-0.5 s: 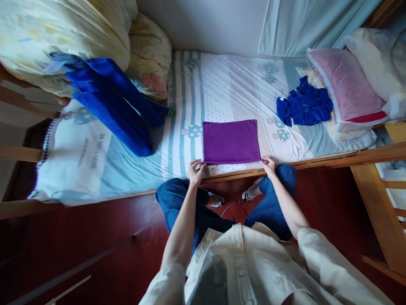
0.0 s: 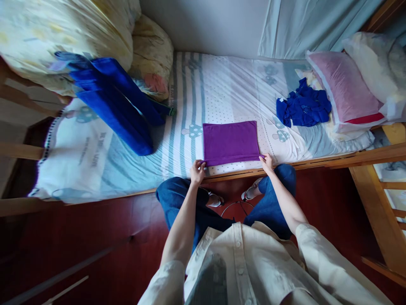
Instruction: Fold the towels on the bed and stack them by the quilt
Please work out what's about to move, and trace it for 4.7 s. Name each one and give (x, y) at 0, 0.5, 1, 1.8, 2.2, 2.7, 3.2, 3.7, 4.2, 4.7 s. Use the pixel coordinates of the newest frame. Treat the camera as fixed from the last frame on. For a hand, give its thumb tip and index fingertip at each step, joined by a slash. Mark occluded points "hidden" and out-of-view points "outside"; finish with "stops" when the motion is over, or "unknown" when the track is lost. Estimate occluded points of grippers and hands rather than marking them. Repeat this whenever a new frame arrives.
left hand: (204, 162)/(203, 162) (203, 163)/(203, 165) (203, 164)/(202, 166) (204, 164)/(203, 167) (204, 164)/(203, 167) (204, 163)/(202, 167) (204, 163)/(202, 165) (215, 171)/(215, 162) (208, 170)/(214, 160) (204, 173)/(212, 166)
right hand: (258, 155)/(261, 156) (257, 155)/(258, 158) (258, 156)/(258, 158) (259, 158)/(257, 158) (258, 158)/(258, 157) (257, 157)/(258, 158) (257, 157)/(259, 156) (253, 164)/(250, 159) (255, 160)/(249, 157) (259, 163)/(252, 160)

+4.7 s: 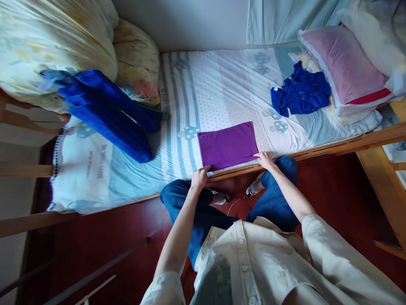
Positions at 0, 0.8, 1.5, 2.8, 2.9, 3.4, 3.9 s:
left hand: (204, 173)/(212, 166) (200, 163)/(200, 163) (200, 166)/(201, 166) (202, 167)/(202, 168) (202, 167)/(202, 168) (203, 167)/(203, 167) (213, 171)/(211, 161)
right hand: (258, 158)/(251, 155) (255, 149)/(258, 152) (256, 150)/(259, 154) (255, 151)/(259, 156) (255, 150)/(259, 156) (254, 151)/(258, 156) (254, 158)/(252, 152)

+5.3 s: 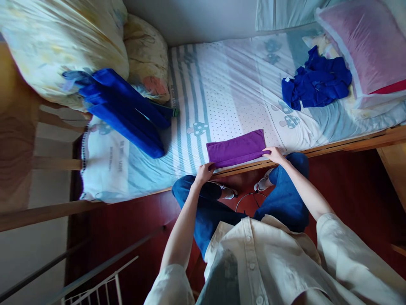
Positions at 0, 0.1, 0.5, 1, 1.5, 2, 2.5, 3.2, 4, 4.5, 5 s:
left hand: (213, 168)/(215, 163) (214, 165)/(213, 163) (212, 161)/(209, 164) (209, 161)/(209, 162) (210, 162)/(210, 164) (211, 162)/(210, 163) (215, 163)/(212, 156) (219, 161)/(221, 153) (213, 169)/(218, 160) (213, 160)/(211, 160) (207, 158)/(209, 164)
right hand: (262, 154)/(260, 152) (261, 152)/(261, 150) (261, 147)/(263, 149) (261, 147)/(264, 149) (261, 147)/(265, 151) (261, 147)/(266, 152) (264, 149)/(262, 143) (259, 152)/(254, 146) (265, 154)/(258, 149) (260, 147)/(260, 143) (260, 143)/(261, 146)

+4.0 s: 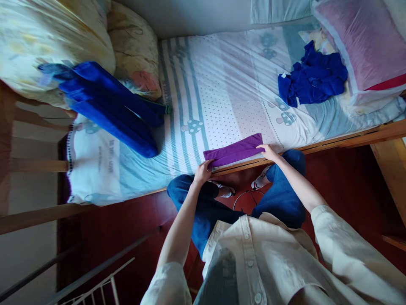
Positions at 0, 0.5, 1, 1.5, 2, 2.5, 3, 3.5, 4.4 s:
purple towel: (233, 151) (233, 149) (233, 151) (233, 151) (233, 151) (232, 151) (232, 151) (231, 152) (219, 149)
left hand: (209, 168)/(214, 159) (209, 158)/(208, 158) (203, 157)/(205, 162) (207, 154)/(207, 159) (204, 157)/(206, 161) (205, 155)/(206, 158) (205, 157)/(205, 159) (208, 159)/(204, 158) (207, 150)/(204, 145)
right hand: (262, 151)/(255, 147) (257, 145)/(257, 140) (256, 140)/(258, 143) (255, 139)/(258, 141) (256, 139)/(259, 140) (254, 138)/(258, 138) (256, 140)/(259, 140) (258, 140)/(262, 134) (214, 158)/(207, 148)

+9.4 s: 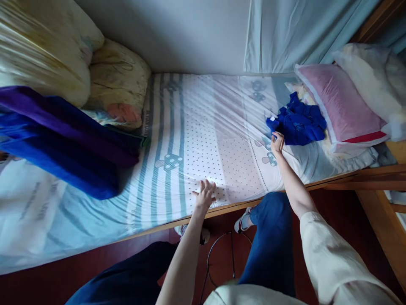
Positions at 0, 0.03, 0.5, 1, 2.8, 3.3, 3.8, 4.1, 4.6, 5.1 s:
blue towel: (289, 127) (290, 126) (257, 224) outside outside outside (142, 259) outside outside (206, 199)
left hand: (213, 197)/(216, 183) (213, 197)/(216, 183) (217, 276)/(224, 255) outside unknown
right hand: (272, 133)/(271, 133) (273, 130)/(272, 131) (262, 271)/(250, 274) outside (319, 294)/(315, 277) (328, 278)/(325, 273) (356, 226)/(348, 219) (391, 215)/(385, 209) (385, 223)/(384, 213) (322, 152)/(324, 153)

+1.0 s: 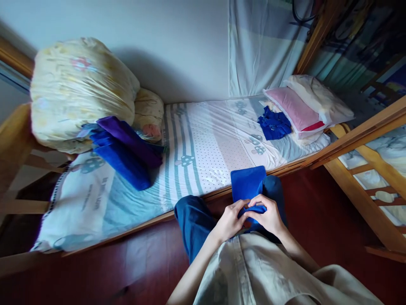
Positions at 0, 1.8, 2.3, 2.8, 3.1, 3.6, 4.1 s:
blue towel: (248, 190) (171, 222) (187, 227) (192, 190) (205, 173) (220, 175) (221, 157)
right hand: (244, 211)/(247, 207) (284, 188)/(284, 188) (290, 187)/(290, 188) (295, 156)/(293, 156) (301, 142)/(300, 142) (299, 146)/(301, 144) (277, 129)/(278, 130)

